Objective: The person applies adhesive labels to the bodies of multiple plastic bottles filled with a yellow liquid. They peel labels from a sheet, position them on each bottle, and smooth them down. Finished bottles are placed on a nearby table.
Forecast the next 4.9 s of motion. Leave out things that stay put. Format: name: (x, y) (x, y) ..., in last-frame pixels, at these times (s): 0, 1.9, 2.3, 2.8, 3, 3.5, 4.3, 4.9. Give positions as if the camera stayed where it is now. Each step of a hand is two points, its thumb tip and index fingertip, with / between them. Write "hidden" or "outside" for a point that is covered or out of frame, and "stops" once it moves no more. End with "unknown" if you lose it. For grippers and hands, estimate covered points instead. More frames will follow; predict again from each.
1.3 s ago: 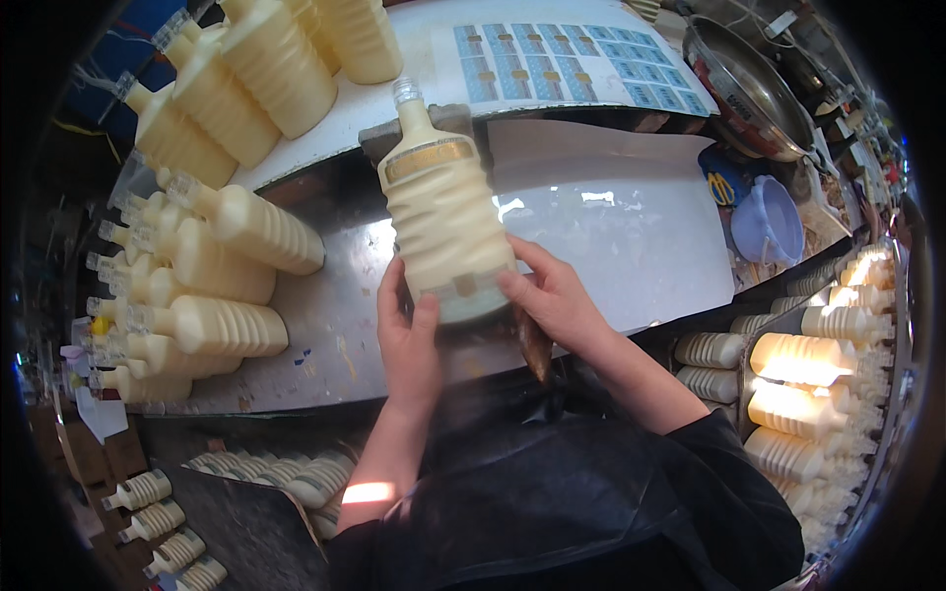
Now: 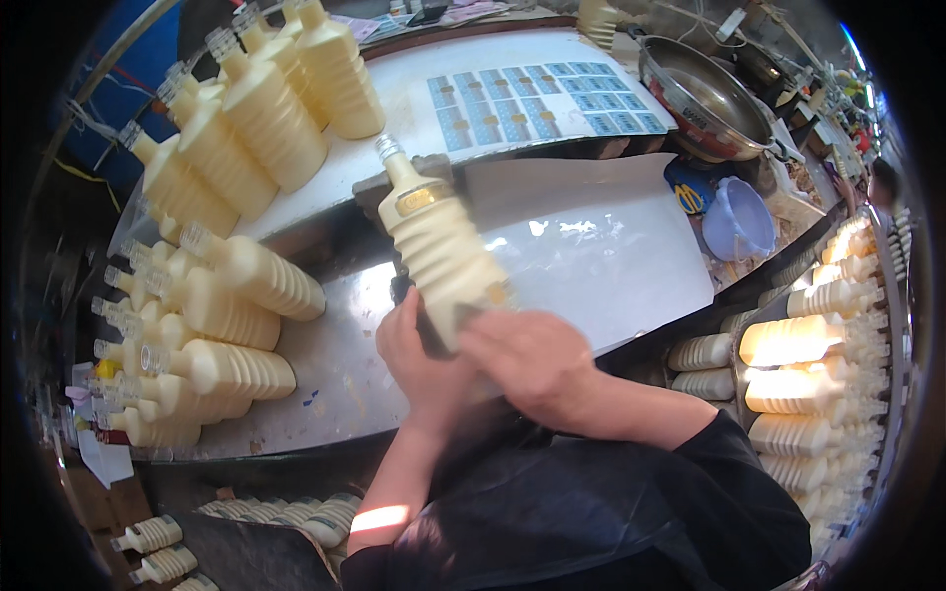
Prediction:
brown flat scraper: (470, 316) (508, 328) (522, 310) (518, 318) (483, 321) (515, 322) (537, 310) (537, 343)
left hand: (459, 332)/(411, 292) (460, 347)/(403, 296) (422, 320)/(393, 293) (417, 322)/(397, 297) (414, 322)/(398, 298) (424, 315)/(394, 293) (421, 330)/(395, 295) (452, 335)/(405, 296)
right hand: (486, 370)/(468, 341) (503, 327)/(510, 302) (523, 308)/(528, 287) (524, 302)/(526, 283) (494, 335)/(493, 305) (527, 309)/(525, 288) (546, 292)/(534, 279) (537, 323)/(537, 317)

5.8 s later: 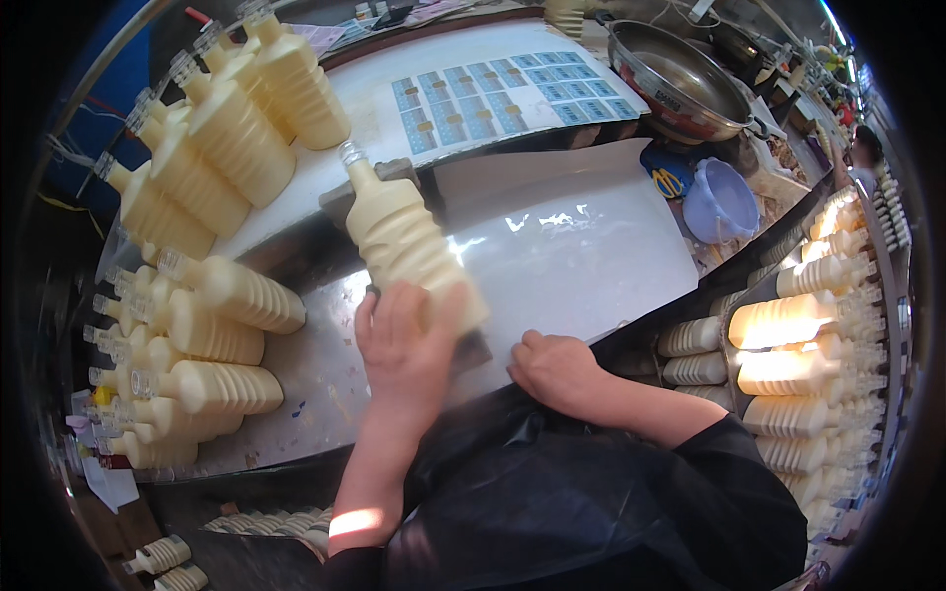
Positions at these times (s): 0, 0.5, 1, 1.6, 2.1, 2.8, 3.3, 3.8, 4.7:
cream ribbed bottle: (409, 251) (402, 248) (403, 259) (404, 259) (392, 268) (385, 278) (392, 277) (403, 270) (403, 257)
brown flat scraper: hidden hidden (620, 344) (776, 182) (833, 71) (778, 174) hidden hidden hidden
glossy white backing sheet: (569, 244) (569, 237) (616, 224) (673, 128) (733, 20) (761, 134) (769, 109) hidden hidden
small blue barcode label: (571, 114) (571, 114) (571, 114) (571, 114) (571, 114) (571, 114) (571, 114) (574, 113) (430, 319)
left hand: (447, 336)/(454, 286) (444, 345)/(448, 298) (430, 345)/(414, 298) (426, 348)/(411, 299) (413, 355)/(397, 312) (414, 358)/(389, 314) (421, 363)/(398, 320) (432, 347)/(363, 308) (411, 315)/(371, 285)
right hand: (523, 373)/(530, 367) (542, 325)/(550, 317) (608, 294)/(629, 266) (782, 143)/(767, 128) unknown

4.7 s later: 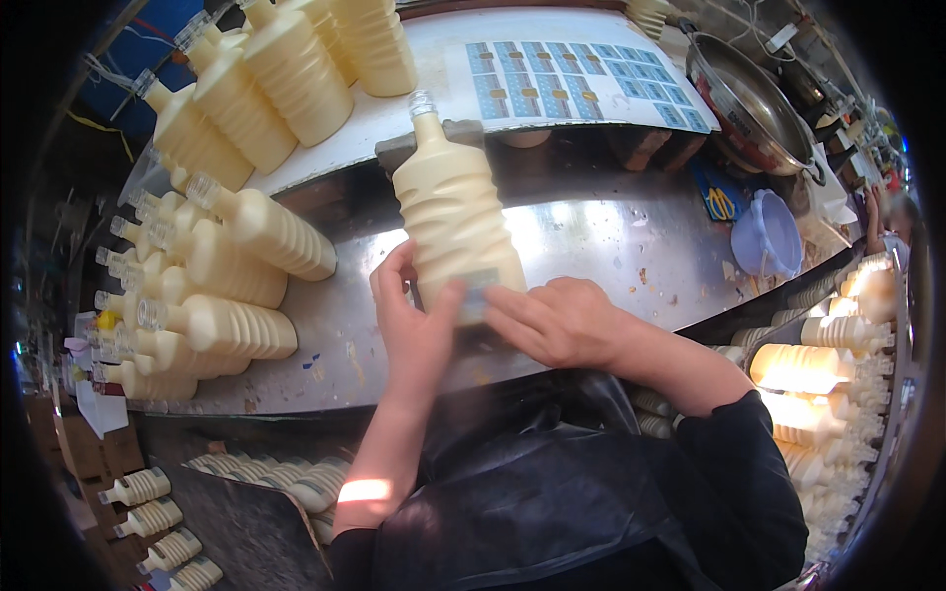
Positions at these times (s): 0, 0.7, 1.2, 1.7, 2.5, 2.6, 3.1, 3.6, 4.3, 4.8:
left hand: (453, 284)/(415, 245) (449, 288)/(408, 249) (450, 291)/(408, 250) (455, 291)/(410, 250) (450, 307)/(410, 261) (455, 307)/(412, 260) (460, 306)/(414, 261) (461, 304)/(415, 262) (463, 300)/(415, 260) (464, 295)/(419, 258)
right hand: (518, 326)/(511, 315) (490, 287)/(520, 242) (487, 288)/(510, 238) (486, 288)/(510, 236) (494, 291)/(506, 239) (492, 293)/(506, 239) (491, 296)/(504, 246) (490, 290)/(503, 249) stops

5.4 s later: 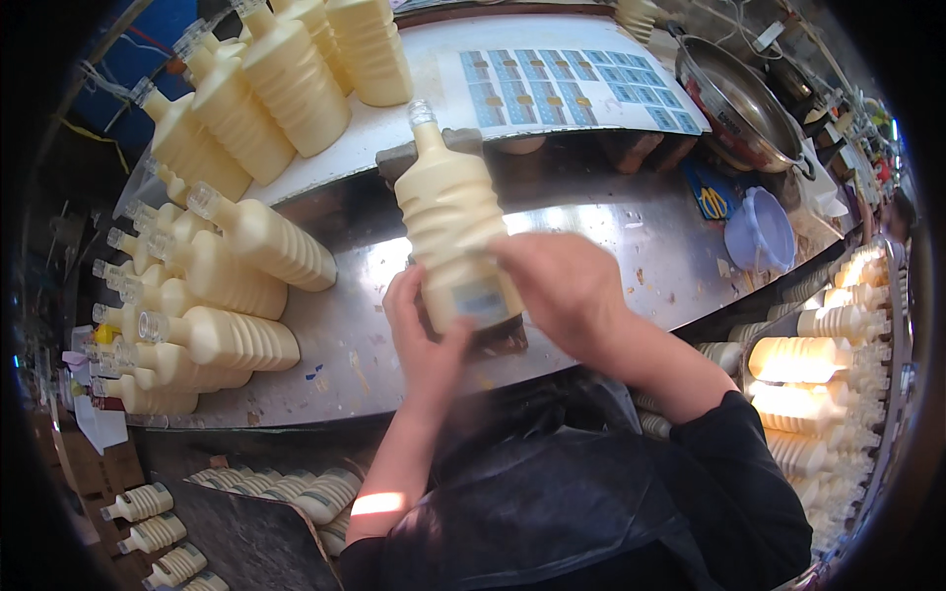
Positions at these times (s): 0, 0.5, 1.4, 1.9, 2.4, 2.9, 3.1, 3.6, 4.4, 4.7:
cream ribbed bottle: (454, 229) (454, 227) (457, 231) (448, 226) (456, 226) (458, 245) (462, 258) (462, 236) stops
brown flat scraper: (523, 321) (513, 295) (522, 290) (526, 287) (470, 292) (475, 261) (477, 248) (483, 213) (576, 237) (569, 249)
left hand: (463, 313)/(420, 267) (466, 297)/(415, 264) (403, 286)/(414, 265) (453, 291)/(409, 268) (412, 285)/(417, 266) (426, 323)/(420, 312) (432, 336)/(426, 321) (332, 356)/(366, 311) (184, 129)/(203, 123) (194, 153)/(212, 148)
right hand: (505, 289)/(494, 258) (522, 286)/(528, 259) (452, 372)/(440, 350) (527, 276)/(536, 254) (461, 357)/(448, 333) (514, 299)/(481, 269) (514, 322)/(477, 312) (491, 221)/(483, 184) (577, 210)/(577, 197) (570, 221)/(572, 208)

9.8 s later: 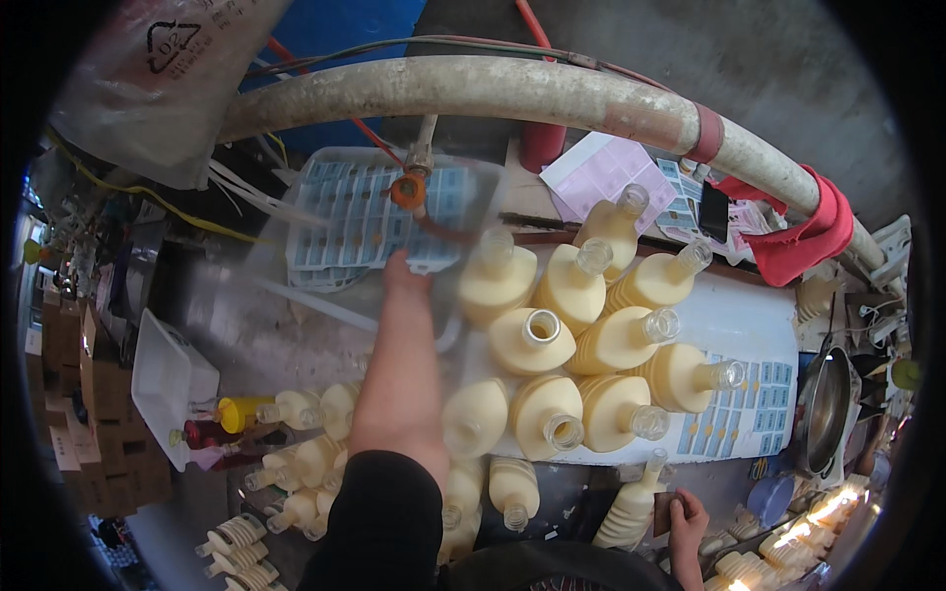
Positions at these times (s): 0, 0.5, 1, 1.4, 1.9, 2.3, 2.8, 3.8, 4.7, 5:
bunch of blue label sheets: (377, 222) (372, 225) (367, 228) (349, 245) (294, 263) (292, 323) (369, 460) (370, 477) (303, 511) (362, 488)
left hand: (401, 247)/(404, 244) (387, 247)/(389, 244) (357, 232)/(350, 224) (298, 254)/(297, 241) (192, 288)/(200, 281) (172, 350)/(185, 332) (317, 537)/(307, 491) (402, 555)/(413, 527) (233, 525)/(234, 499) (319, 542)/(301, 517)
right hand: (675, 502)/(678, 490) (674, 502)/(677, 491) (678, 500)/(681, 488) (685, 498)/(684, 490) (681, 506)/(681, 490) (665, 516)/(662, 504) (664, 517)/(657, 500) (468, 555)/(452, 528) (392, 573)/(375, 548) (479, 518)/(468, 502)

